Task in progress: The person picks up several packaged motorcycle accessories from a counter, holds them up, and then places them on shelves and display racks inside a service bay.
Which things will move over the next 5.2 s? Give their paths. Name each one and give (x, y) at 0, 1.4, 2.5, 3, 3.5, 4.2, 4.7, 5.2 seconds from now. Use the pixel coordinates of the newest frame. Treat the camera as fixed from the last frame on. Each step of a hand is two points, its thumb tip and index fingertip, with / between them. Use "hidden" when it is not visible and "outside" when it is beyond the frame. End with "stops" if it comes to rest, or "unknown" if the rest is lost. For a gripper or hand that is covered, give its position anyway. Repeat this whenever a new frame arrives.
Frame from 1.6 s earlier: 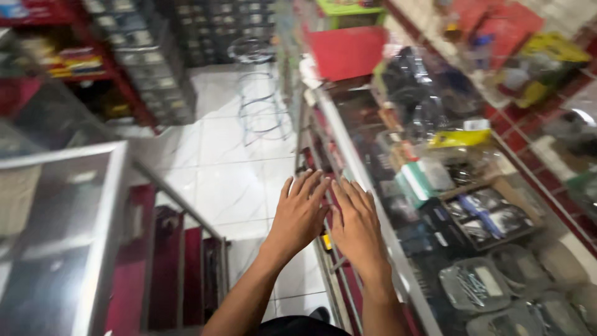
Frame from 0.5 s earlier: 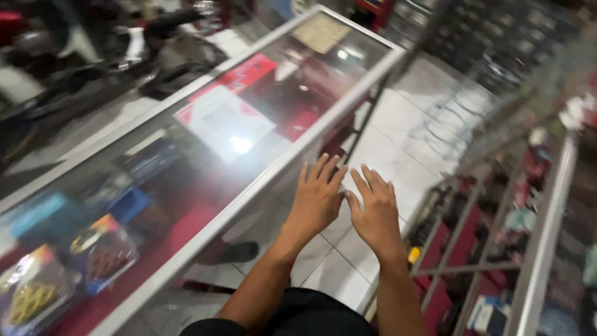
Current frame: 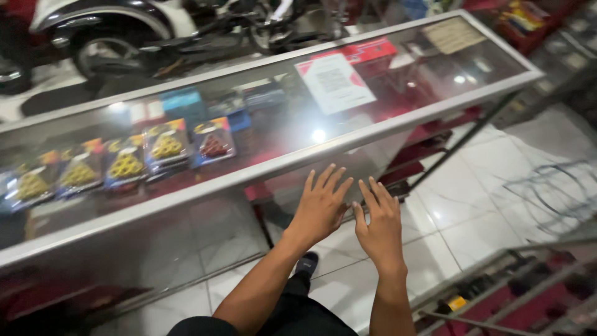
left hand: (347, 208)/(349, 178) outside outside outside outside outside outside outside
right hand: (356, 205)/(361, 182) outside outside outside outside outside outside outside

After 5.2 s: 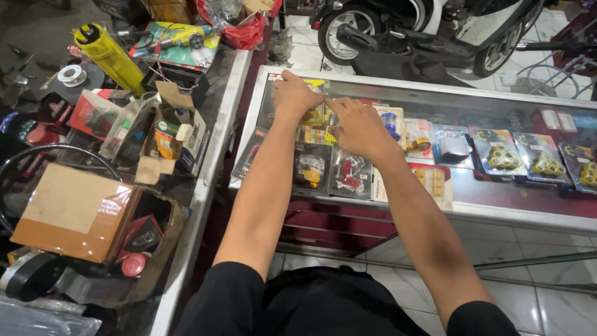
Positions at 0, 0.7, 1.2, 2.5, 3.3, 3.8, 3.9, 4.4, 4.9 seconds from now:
yellow PANOM blister pack with clear and gold reservoir: (312, 105) (312, 77) (316, 107) (371, 119) (416, 144) (419, 143) (420, 144) (418, 140) (416, 141)
red and cream card of gold rollers: (418, 185) (418, 185) (418, 185) (418, 185) (414, 189) (429, 188) (435, 188) (423, 189) (423, 183)
left hand: (323, 98)/(283, 78) (329, 83)/(283, 58) (286, 133)/(248, 108) (363, 147)/(332, 105) (428, 167)/(408, 123) (433, 165)/(411, 122) (432, 166)/(415, 121) (430, 163)/(412, 119) (427, 164)/(411, 117)
right hand: (331, 132)/(327, 99) (321, 106)/(335, 69) (317, 120)/(335, 94) (369, 147)/(397, 107) (419, 212)/(416, 178) (443, 213)/(432, 178) (446, 215)/(437, 176) (438, 212)/(427, 175) (439, 210)/(426, 170)

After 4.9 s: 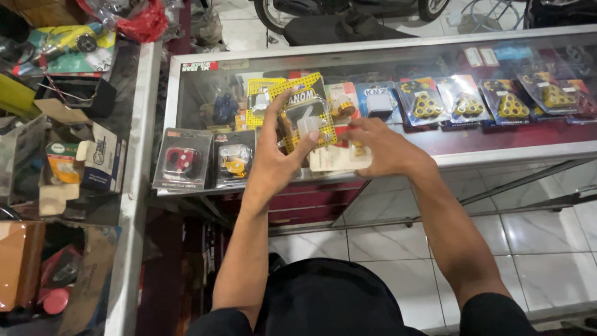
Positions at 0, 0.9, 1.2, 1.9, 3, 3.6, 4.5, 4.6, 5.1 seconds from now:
yellow PANOM blister pack with clear and gold reservoir: (304, 115) (299, 120) (299, 122) (346, 119) outside outside outside outside outside
left hand: (316, 137)/(293, 90) (314, 139)/(290, 95) (313, 144)/(287, 100) (360, 143)/(341, 104) outside outside outside outside outside
right hand: (361, 175)/(342, 137) (358, 176)/(339, 136) (350, 174)/(331, 134) (377, 162)/(387, 101) outside outside outside outside outside

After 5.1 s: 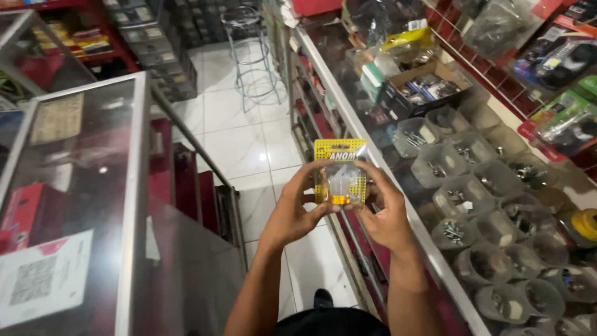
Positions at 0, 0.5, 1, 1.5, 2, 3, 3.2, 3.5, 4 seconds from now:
yellow PANOM blister pack with clear and gold reservoir: (340, 175) (376, 122) (368, 58) (344, 18) outside outside outside outside outside
left hand: (337, 208)/(330, 163) (373, 155)/(368, 109) (360, 83)/(362, 41) (325, 41)/outside outside outside outside outside outside
right hand: (349, 200)/(357, 162) (377, 151)/(394, 115) (358, 87)/(385, 50) (334, 46)/(362, 14) (367, 14)/outside outside outside outside outside

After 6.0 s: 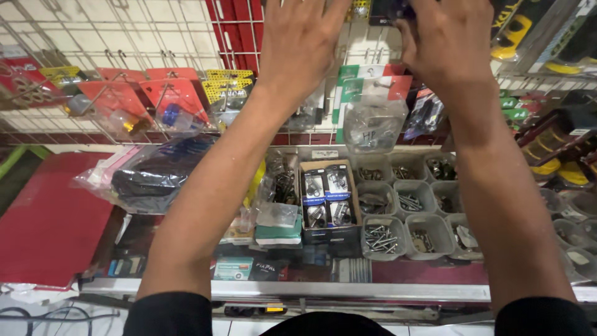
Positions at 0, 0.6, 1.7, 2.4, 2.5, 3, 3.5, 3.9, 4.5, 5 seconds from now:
right hand: (408, 29)/(409, 2) (401, 62)/(406, 11) outside/(201, 325) outside outside unknown

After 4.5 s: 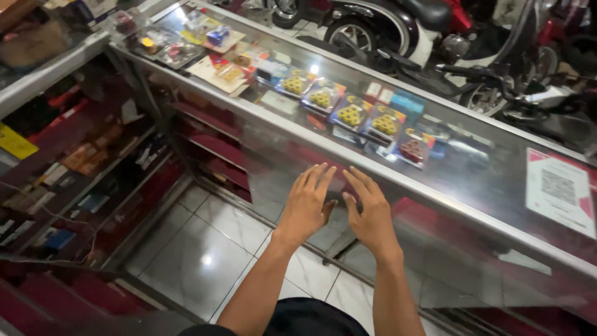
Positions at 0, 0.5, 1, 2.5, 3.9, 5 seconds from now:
left hand: (331, 202)/(332, 167) (222, 173)/(207, 140) (154, 138)/(133, 109) (65, 65)/(53, 36) (175, 22)/outside (197, 21)/(214, 2)
right hand: (345, 195)/(345, 171) (227, 163)/(219, 142) (159, 125)/(149, 107) (70, 57)/(68, 42) (176, 12)/outside (204, 15)/outside

